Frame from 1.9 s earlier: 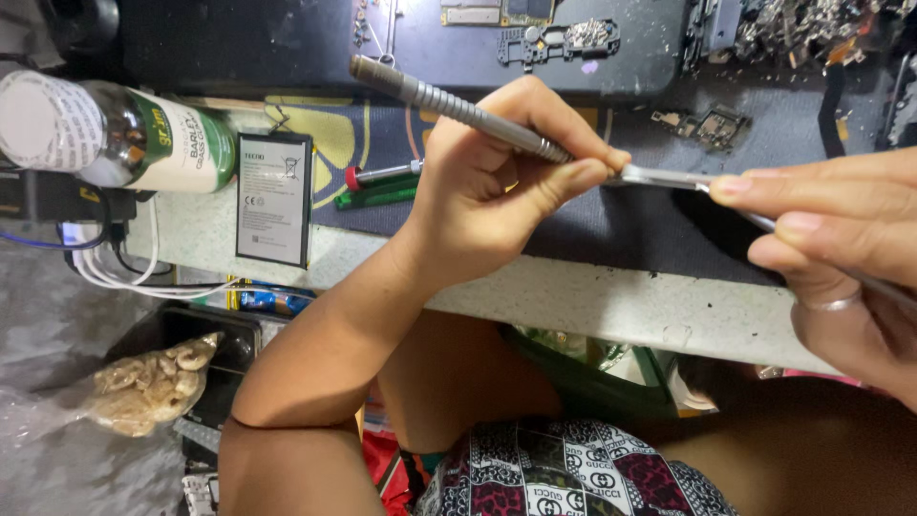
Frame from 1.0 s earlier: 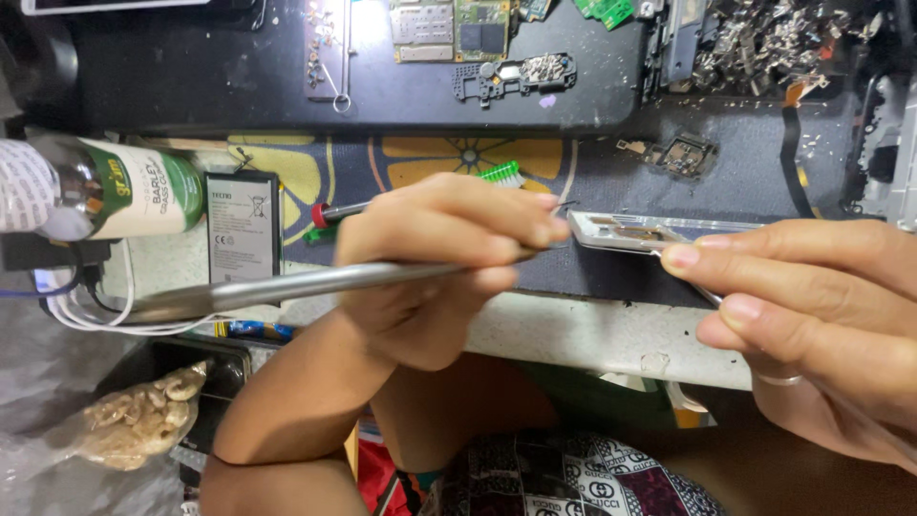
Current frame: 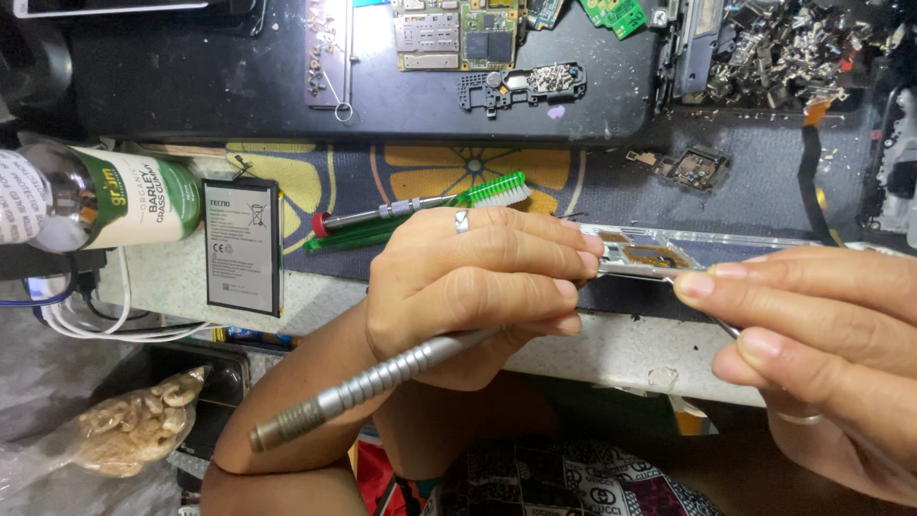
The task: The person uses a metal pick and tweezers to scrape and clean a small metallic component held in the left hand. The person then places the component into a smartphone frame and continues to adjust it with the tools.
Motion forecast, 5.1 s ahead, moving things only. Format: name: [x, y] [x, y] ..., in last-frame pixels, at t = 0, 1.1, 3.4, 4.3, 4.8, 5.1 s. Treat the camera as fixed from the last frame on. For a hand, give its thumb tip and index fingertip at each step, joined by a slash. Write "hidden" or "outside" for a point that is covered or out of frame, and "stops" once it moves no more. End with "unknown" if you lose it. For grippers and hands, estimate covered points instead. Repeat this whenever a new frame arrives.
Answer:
ribbed metal precision knife: [427, 354] [418, 287] [450, 229] [450, 220] [462, 181] [453, 225]
thin metal pry tool: [810, 401] [740, 308] [793, 261] hidden hidden [755, 287]
silver smartphone frame: [695, 252] [659, 265] [690, 238] [676, 261] [672, 253] [675, 242]
left hand: [587, 319]/[561, 289] [571, 268]/[556, 253] [586, 244]/[563, 253] [586, 241]/[561, 247] [584, 233]/[562, 231] [575, 242]/[555, 229]
right hand: [705, 347]/[762, 333] [747, 322]/[757, 296] [813, 304]/[777, 285] unknown

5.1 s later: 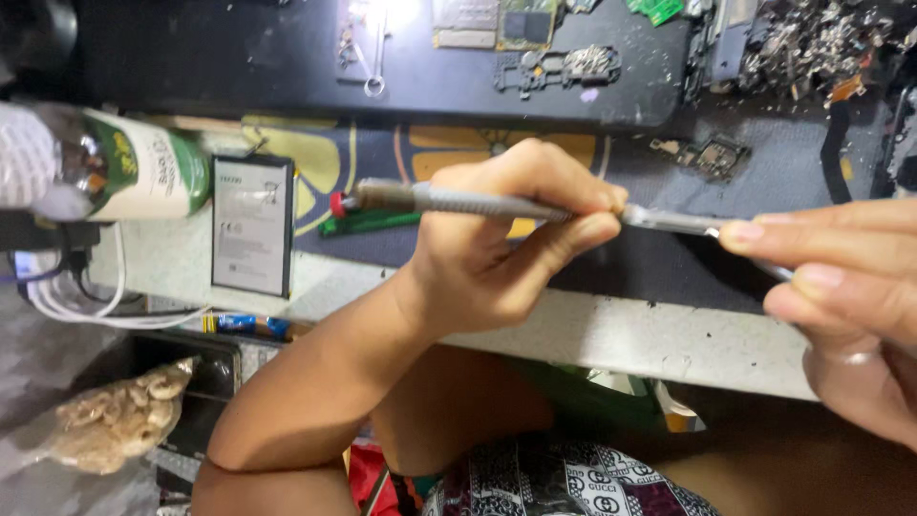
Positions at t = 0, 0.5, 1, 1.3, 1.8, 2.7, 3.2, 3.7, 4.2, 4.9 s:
ribbed metal precision knife: [487, 205] [472, 232] [421, 142] [435, 144] [439, 170] [439, 237] [460, 216] [455, 197] [461, 197] [468, 262]
thin metal pry tool: [778, 272] [758, 276] [776, 245] [840, 268] [856, 316] [876, 291] [887, 291] [877, 308] [894, 314] [856, 309]
silver smartphone frame: [705, 225] [698, 225] [703, 206] [699, 201] [684, 212] [697, 201] [704, 204] [684, 214] [689, 213] [680, 220]
left hand: [609, 222]/[590, 209] [608, 233]/[584, 208] [562, 190]/[540, 150] [558, 180]/[548, 136] [572, 201]/[552, 183] [572, 226]/[560, 207] [582, 220]/[575, 211] [567, 225]/[549, 214] [578, 229]/[563, 201] [605, 264]/[582, 239]
right hand: [784, 277]/[823, 264] [756, 281]/[793, 270] [761, 264]/[786, 241] [777, 250]/[801, 229] [741, 259]/[790, 253] [757, 245]/[810, 227] [763, 252]/[800, 240] [757, 258]/[801, 255] [756, 262]/[796, 237] [739, 271]/[784, 248]

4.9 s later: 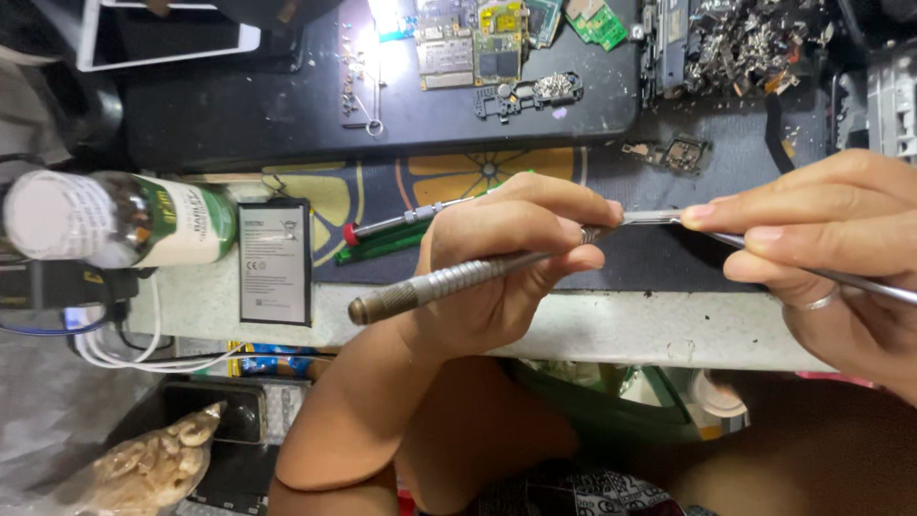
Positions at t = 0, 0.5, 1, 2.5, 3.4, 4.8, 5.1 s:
ribbed metal precision knife: [484, 271] [511, 240] [501, 236] [505, 222] [508, 233] [473, 224] [491, 192]
thin metal pry tool: [838, 277] [832, 305] [840, 293] [827, 326] [821, 345] [816, 222] [813, 217]
silver smartphone frame: [671, 216] [663, 222] [673, 214] [662, 218] [663, 221] [653, 204] [655, 188]
left hand: [607, 259]/[584, 240] [616, 251]/[593, 203] [613, 250]/[580, 198] [606, 241]/[564, 207] [608, 253]/[566, 221] [559, 224]/[512, 208] [576, 213]/[525, 190]
right hand: [730, 256]/[765, 230] [728, 297]/[752, 247] [738, 278]/[756, 233] [710, 273]/[735, 247] [721, 297]/[733, 270] [711, 218]/[746, 193] [708, 213]/[742, 192]

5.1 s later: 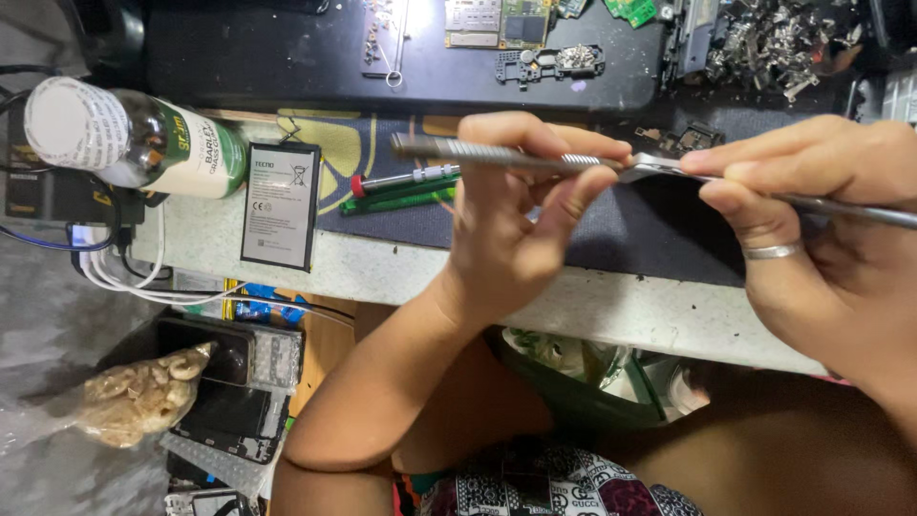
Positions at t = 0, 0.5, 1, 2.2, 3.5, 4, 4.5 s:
ribbed metal precision knife: [513, 156] [511, 135] [505, 134] [501, 154] [503, 155] [506, 161] [511, 150]
thin metal pry tool: [817, 204] [834, 166] [840, 163] [830, 193] [811, 183] [814, 188] [809, 177]
silver smartphone frame: [671, 166] [693, 172] [697, 180] [681, 196] stops
left hand: [591, 188]/[546, 156] [590, 159]/[540, 139] [586, 152]/[535, 134] [590, 183]/[536, 158] [591, 181]/[542, 157] stops
right hand: [718, 196]/[753, 175] [725, 159]/[776, 143] [734, 155]/[788, 137] [709, 187]/[755, 166] [713, 183]/[753, 161] [710, 184]/[752, 162] [715, 169]/[759, 148]

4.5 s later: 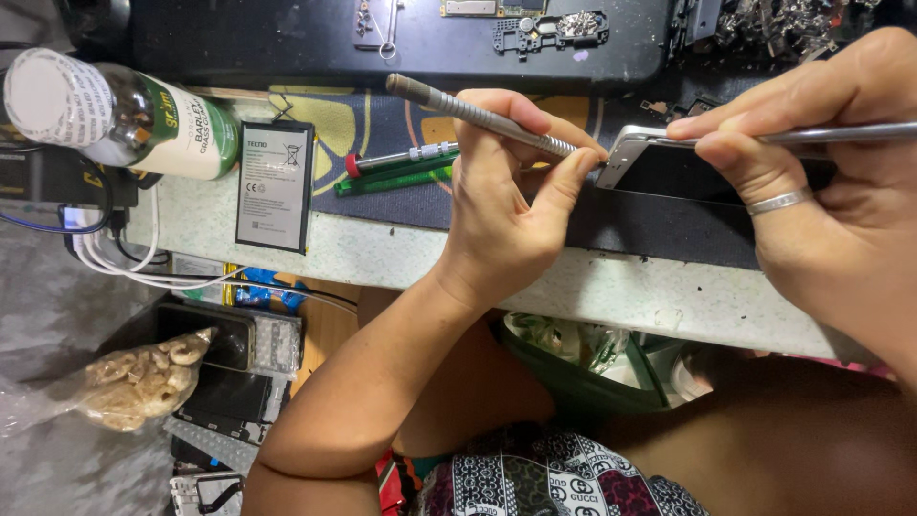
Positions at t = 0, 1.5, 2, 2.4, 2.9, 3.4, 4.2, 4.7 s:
ribbed metal precision knife: [499, 123] [436, 133] [468, 139] [463, 138] [482, 132] [490, 128] [489, 135] [508, 153]
left hand: [579, 156]/[532, 132] [498, 127]/[462, 127] [546, 151]/[490, 136] [541, 146]/[488, 134] [562, 150]/[512, 134] [572, 152]/[521, 133] [580, 157]/[527, 136] [595, 164]/[549, 146]
right hand: [710, 133]/[756, 107] [701, 133]/[749, 111] [710, 133]/[759, 104] [709, 138]/[757, 110] [705, 143]/[752, 118] [712, 142]/[751, 118] [713, 139]/[758, 115] [714, 145]/[742, 128]

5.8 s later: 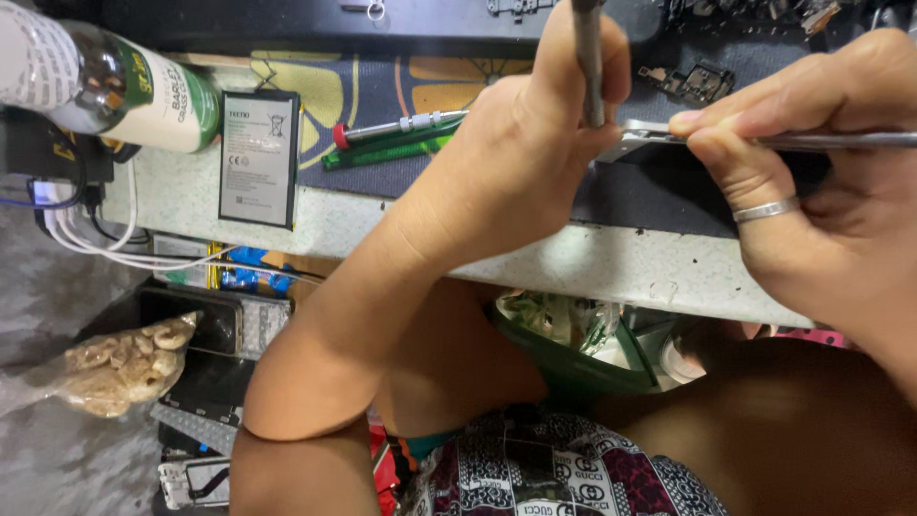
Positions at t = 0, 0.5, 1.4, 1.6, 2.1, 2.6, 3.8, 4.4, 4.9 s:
ribbed metal precision knife: [589, 57] [504, 115] [516, 365] [493, 366] [423, 336] [468, 234] [617, 226] [665, 260] [667, 252]
thin metal pry tool: [810, 140] [806, 145] [782, 127] [779, 117] [787, 134] [817, 106] outside outside outside
silver smartphone frame: [676, 148] [673, 155] [671, 152] [668, 142] [664, 156] [667, 153] [699, 71] [712, 74] [691, 53]
left hand: [604, 135]/[604, 56] [545, 139]/[521, 76] [559, 287]/[543, 278] [535, 289]/[521, 280] [486, 304]/[509, 291] [520, 208]/[526, 171] [699, 68]/[823, 27] [698, 77]/[861, 42] [706, 94]/[853, 49]
right hand: [702, 136]/[758, 108] [702, 131]/[753, 115] [726, 127]/[762, 113] [718, 120]/[752, 112] [694, 132]/[741, 116] [713, 115]/[758, 98] [906, 142]/outside [906, 160]/outside [897, 145]/outside

